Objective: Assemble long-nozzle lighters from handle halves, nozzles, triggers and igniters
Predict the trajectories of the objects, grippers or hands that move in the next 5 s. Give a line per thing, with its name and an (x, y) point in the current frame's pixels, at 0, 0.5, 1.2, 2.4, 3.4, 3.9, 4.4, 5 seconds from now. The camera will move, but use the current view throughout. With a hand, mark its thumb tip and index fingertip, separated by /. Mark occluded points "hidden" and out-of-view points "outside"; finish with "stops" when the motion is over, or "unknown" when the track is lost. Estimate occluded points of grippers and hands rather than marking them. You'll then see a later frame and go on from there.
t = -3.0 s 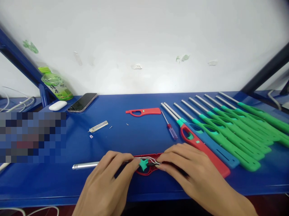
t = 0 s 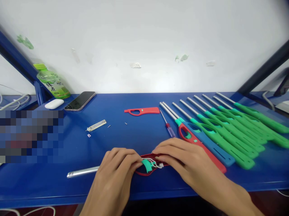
open red lighter body with metal nozzle: (151, 162) (150, 166) (150, 165) (152, 165) (148, 166) (147, 166) (148, 164) (147, 167)
left hand: (135, 159)/(143, 164) (135, 160)/(142, 163) (135, 159)/(142, 163) (129, 169)/(145, 162) (121, 165)/(129, 165) (120, 166)/(130, 164) (128, 161)/(135, 158) (127, 162)/(139, 160)
right hand: (162, 154)/(153, 155) (157, 153)/(151, 160) (161, 150)/(152, 147) (167, 169)/(159, 167) (167, 170)/(162, 172) (167, 169)/(162, 172) (164, 168)/(160, 169) (164, 159)/(149, 156)

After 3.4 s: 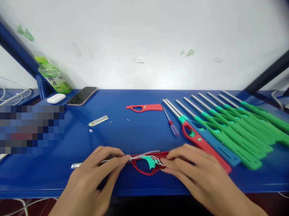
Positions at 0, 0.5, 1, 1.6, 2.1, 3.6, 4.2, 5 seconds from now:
clear gas tank: (98, 121) (98, 121) (98, 121) (98, 121) (98, 121) (152, 149) (186, 157) (157, 129)
small metal valve lever: (91, 131) (91, 131) (91, 131) (91, 131) (91, 131) (91, 131) (95, 130) (101, 129)
left hand: (123, 161)/(131, 162) (122, 162)/(132, 161) (130, 157)/(137, 154) (129, 158)/(141, 156) (127, 158)/(141, 155) (129, 147)/(139, 147) (91, 126)/(92, 125) (95, 128)/(99, 127)
right hand: (170, 168)/(164, 169) (170, 167)/(164, 170) (167, 166)/(163, 167) (167, 156)/(151, 153) (169, 157)/(154, 158) (169, 169)/(161, 140) (194, 162)/(183, 155) (166, 115)/(166, 115)

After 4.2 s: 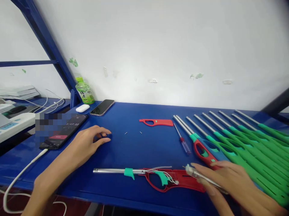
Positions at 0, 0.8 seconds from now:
clear gas tank: (201, 176) (170, 144)
right hand: (209, 183)/(197, 173) (179, 131)/(179, 131)

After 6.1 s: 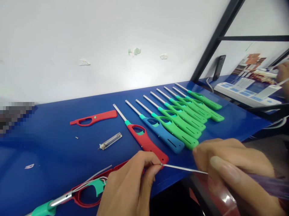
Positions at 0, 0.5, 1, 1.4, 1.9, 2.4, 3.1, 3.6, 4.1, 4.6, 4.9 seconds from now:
purple-handled screwdriver: (239, 179) (240, 171) (218, 131) (190, 138) (189, 138) (188, 135) (187, 139) (181, 153) (180, 155) (178, 157) (178, 161)
right hand: (211, 157)/(224, 196) (202, 151)/(225, 190) (188, 136)/(213, 111) (188, 135)/(180, 135) (184, 135)/(176, 132) (187, 130)/(173, 116) (174, 144)/(168, 124) (176, 158)/(184, 145) unknown

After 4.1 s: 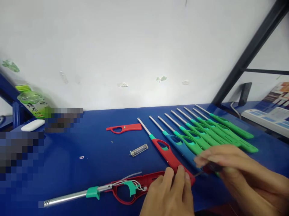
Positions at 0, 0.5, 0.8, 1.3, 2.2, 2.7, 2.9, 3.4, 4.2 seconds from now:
purple-handled screwdriver: (212, 170) (214, 168) (213, 172) (206, 164) (208, 163) (208, 173) (209, 166) (209, 165) (268, 164)
left hand: (180, 184)/(185, 176) (180, 186)/(186, 174) (180, 189)/(186, 174) (181, 189)/(187, 173) (181, 190)/(187, 174) (181, 190)/(187, 175) (180, 189)/(188, 175) (183, 190)/(188, 174) (189, 189)/(191, 173)

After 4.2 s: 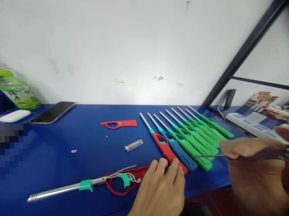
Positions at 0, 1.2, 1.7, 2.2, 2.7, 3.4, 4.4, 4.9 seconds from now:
clear gas tank: (134, 145) (134, 145) (134, 145) (133, 147) (134, 136) (139, 145) stops
purple-handled screwdriver: (244, 156) (131, 134) stops
small metal valve lever: (74, 151) (74, 151) (75, 152) hidden hidden hidden (127, 136) (127, 139)
assembled red long-nozzle lighter: (164, 146) (153, 157) stops
left hand: (178, 181)/(181, 166) (72, 146)/(77, 141) (73, 151)/(76, 146) (80, 148)/(78, 146) (84, 147)/(81, 154) (123, 139)/(120, 152) (128, 134)/(129, 138) (128, 135)/(128, 132)
right hand: (253, 158)/(263, 141) (129, 127)/(126, 119) (127, 129)/(125, 122) (130, 150)/(134, 144) (135, 139)/(132, 137) (137, 148)/(134, 144) stops

